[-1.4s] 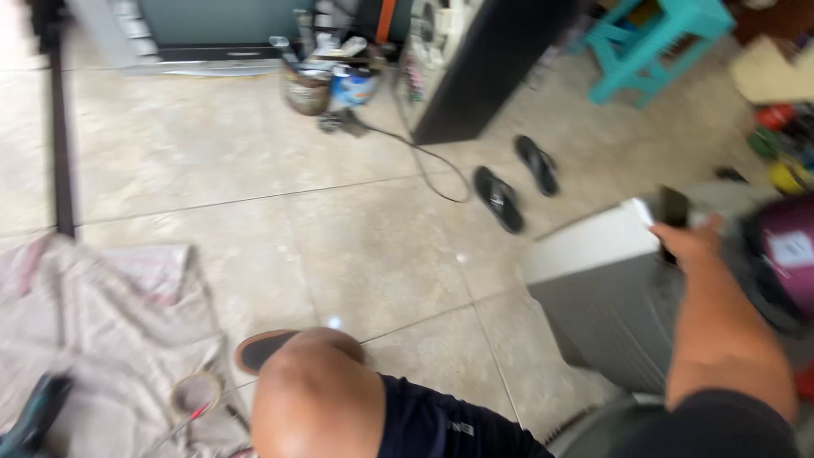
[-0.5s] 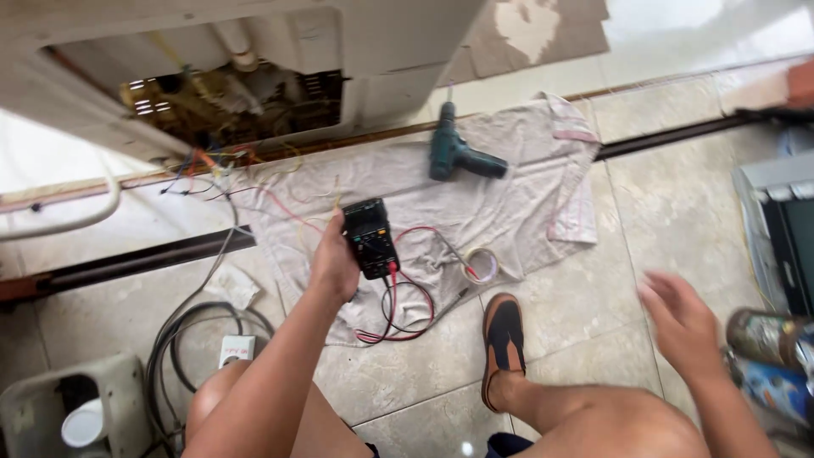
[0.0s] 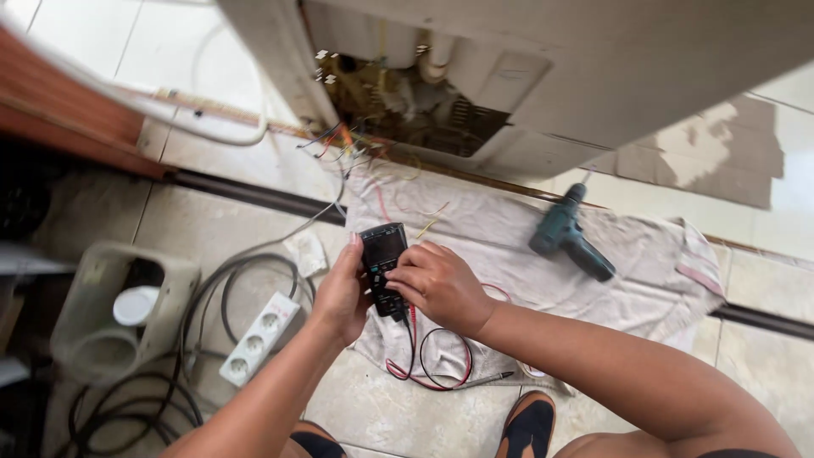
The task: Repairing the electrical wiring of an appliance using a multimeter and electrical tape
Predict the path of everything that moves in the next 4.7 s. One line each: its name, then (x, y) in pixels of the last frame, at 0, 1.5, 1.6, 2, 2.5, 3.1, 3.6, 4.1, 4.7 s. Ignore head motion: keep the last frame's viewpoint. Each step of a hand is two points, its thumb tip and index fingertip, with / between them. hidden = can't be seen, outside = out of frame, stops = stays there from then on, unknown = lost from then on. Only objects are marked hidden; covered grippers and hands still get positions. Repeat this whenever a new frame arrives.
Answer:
black digital multimeter: (385, 267) (366, 249) (366, 249) (357, 247) (352, 250) (351, 249) (342, 257) (348, 252) (382, 248)
left hand: (359, 238)/(376, 238) (324, 226)/(348, 217) (323, 225)/(347, 216) (316, 229)/(339, 221) (306, 227)/(336, 219) (298, 228)/(337, 219) (283, 235)/(325, 224) (290, 230)/(338, 215) (353, 227)/(357, 229)
right hand: (386, 285)/(390, 275) (370, 265)/(376, 240) (368, 265)/(376, 238) (365, 265)/(367, 262) (363, 271)/(365, 264) (362, 271)/(375, 245) (363, 278)/(362, 252) (374, 268)/(380, 237) (405, 282)/(410, 241)

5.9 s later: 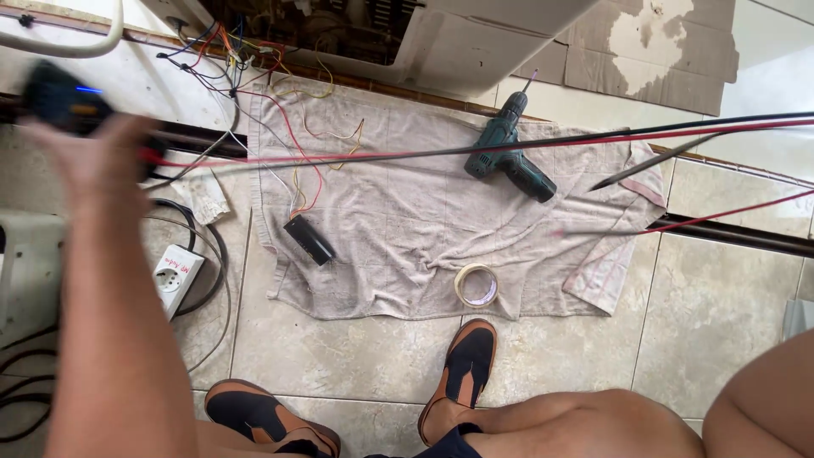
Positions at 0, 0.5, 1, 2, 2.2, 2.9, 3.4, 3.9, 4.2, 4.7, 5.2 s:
black digital multimeter: (79, 112) (429, 212) (401, 207) stops
red test probe with lead: hidden hidden (470, 139) (476, 182) (420, 187) (424, 184) stops
black test probe with lead: hidden hidden (487, 175) (496, 185) (411, 211) (459, 181) stops
black box capacitor with two wires: outside outside outside outside outside (100, 277) (343, 250) (338, 236) (319, 219) (250, 203) (315, 231)
left hand: (156, 122)/(70, 115) (432, 247)/(404, 198) (54, 225)/(54, 234) outside outside (258, 270)/(262, 268) (322, 276)/(328, 275) (310, 246)/(322, 240) (310, 235)/(319, 228) (306, 229)/(309, 221) (292, 251)/(302, 245)

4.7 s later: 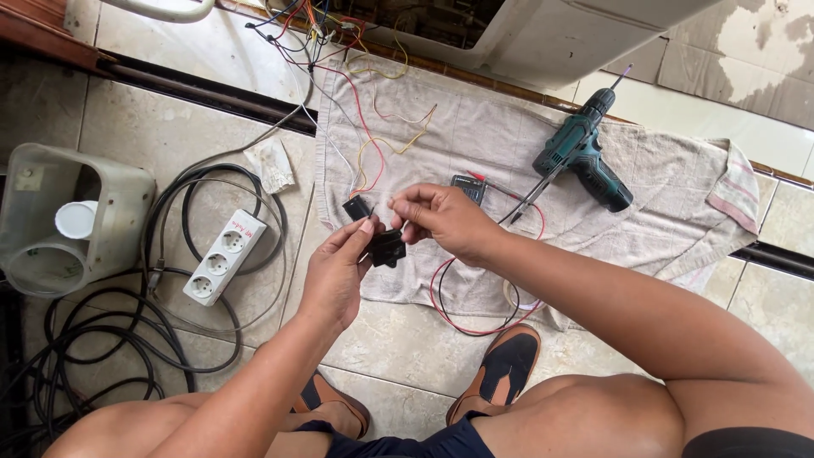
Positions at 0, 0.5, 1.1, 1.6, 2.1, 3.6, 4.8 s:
black digital multimeter: (466, 195) (466, 195) (456, 202) (490, 107) (491, 112) (483, 102) (472, 121)
black box capacitor with two wires: (387, 248) (374, 274) (361, 303) (347, 285) (347, 289) (355, 293) (359, 290)
left hand: (373, 225)/(375, 217) (356, 243)/(365, 239) (354, 255)/(361, 257) (334, 238)/(348, 240) (335, 246)/(345, 244) (348, 250)/(362, 253) (352, 247)/(366, 252)
right hand: (394, 205)/(390, 207) (443, 214)/(444, 217) (439, 223)/(477, 185) (466, 127)/(516, 95) (485, 119)/(494, 119) (459, 123)/(517, 78) (474, 124)/(475, 128)

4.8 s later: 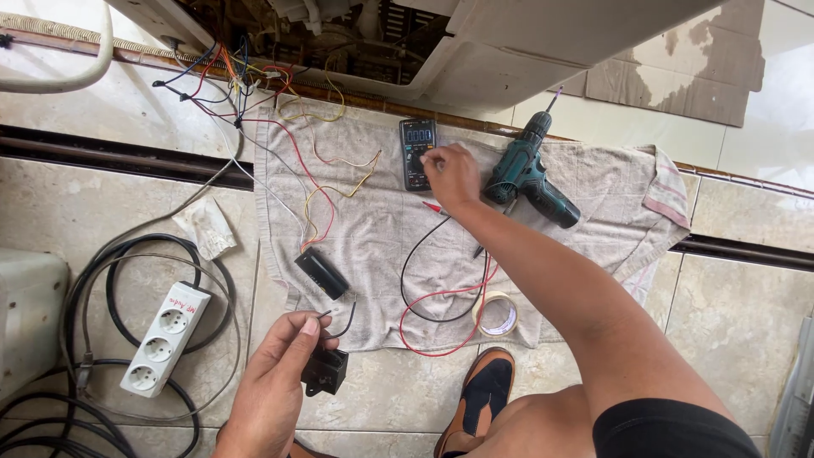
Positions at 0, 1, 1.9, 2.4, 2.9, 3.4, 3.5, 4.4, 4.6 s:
black digital multimeter: (418, 153) (421, 157) (416, 161) (443, 132) (426, 161) (430, 163) (432, 158) (420, 157) (420, 157)
black box capacitor with two wires: (326, 370) (322, 375) (346, 358) (361, 368) (355, 374) (361, 385) (360, 386) (348, 382) (346, 379)
left hand: (312, 324)/(327, 324) (308, 329)/(322, 326) (345, 318)/(353, 323) (360, 321)/(371, 331) (356, 327)/(365, 335) (361, 339)/(370, 346) (361, 338)/(370, 345) (348, 337)/(359, 343) (345, 333)/(357, 337)
right hand: (421, 157)/(423, 161) (423, 159)/(422, 164) (401, 194)/(435, 150) (427, 171)/(443, 121) (404, 183)/(450, 145) (410, 177)/(447, 140) (412, 175)/(446, 141) (420, 172)/(444, 145) (408, 186)/(432, 150)

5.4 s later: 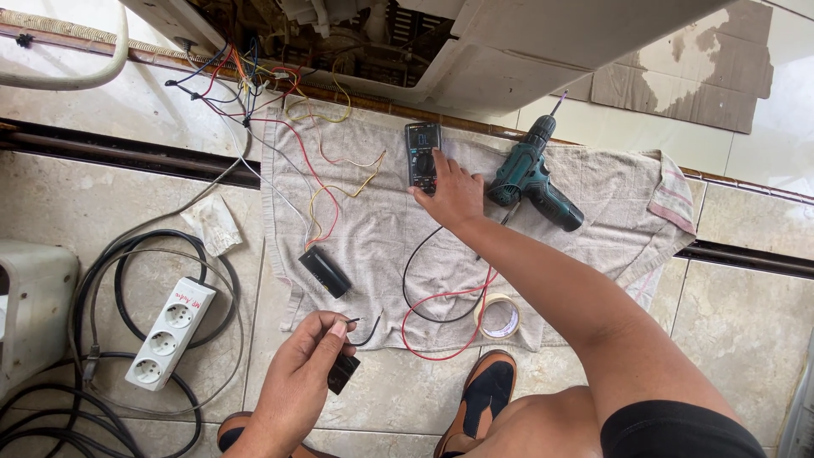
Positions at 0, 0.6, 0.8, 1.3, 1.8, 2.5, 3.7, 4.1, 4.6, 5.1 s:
red test probe with lead: (448, 218) (448, 218) (448, 218) (448, 218) (448, 218) (448, 218) (357, 259) (367, 268) (387, 303) (394, 337)
black test probe with lead: (482, 253) (482, 253) (482, 253) (482, 253) (475, 257) (477, 245) (352, 374) (383, 360) (370, 292) (386, 309)
black box capacitor with two wires: (342, 371) (342, 373) (339, 371) (324, 371) (336, 378) (283, 376) (278, 320) (300, 325) (293, 313) (322, 325)
left hand: (340, 327)/(350, 330) (340, 328)/(352, 334) (338, 327)/(349, 331) (322, 322)/(334, 321) (332, 327)/(343, 326) (255, 323)/(257, 319) (285, 278)/(287, 255) (313, 280)/(311, 261) (345, 304)/(344, 292) (371, 326)/(375, 318)
right hand: (409, 188)/(435, 150) (412, 188)/(435, 150) (411, 188)/(434, 149) (515, 215)/(500, 219) (472, 254)/(477, 231) (477, 250)/(482, 244) (349, 348)/(343, 320) (362, 344)/(357, 320) (375, 317)/(369, 280) (394, 301)/(370, 274)

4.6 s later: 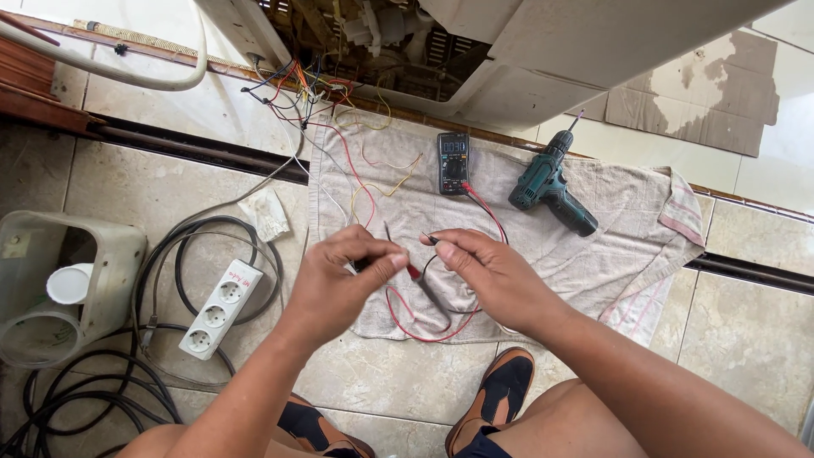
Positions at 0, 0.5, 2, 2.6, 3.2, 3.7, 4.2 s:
red test probe with lead: (421, 284) (426, 313) (434, 300) stops
black test probe with lead: (434, 240) (443, 256) (465, 229) (464, 225) (457, 223) stops
black box capacitor with two wires: (364, 263) (382, 280) (408, 282) (411, 284) (413, 283) stops
left hand: (406, 258)/(404, 250) (422, 282)/(424, 277) (424, 257)/(422, 257) (423, 257)/(422, 258) (417, 250)/(419, 250) (419, 250)/(419, 250) (425, 256)/(424, 253)
right hand: (428, 272)/(421, 245) (441, 262)/(420, 242) (455, 232)/(436, 222) stops

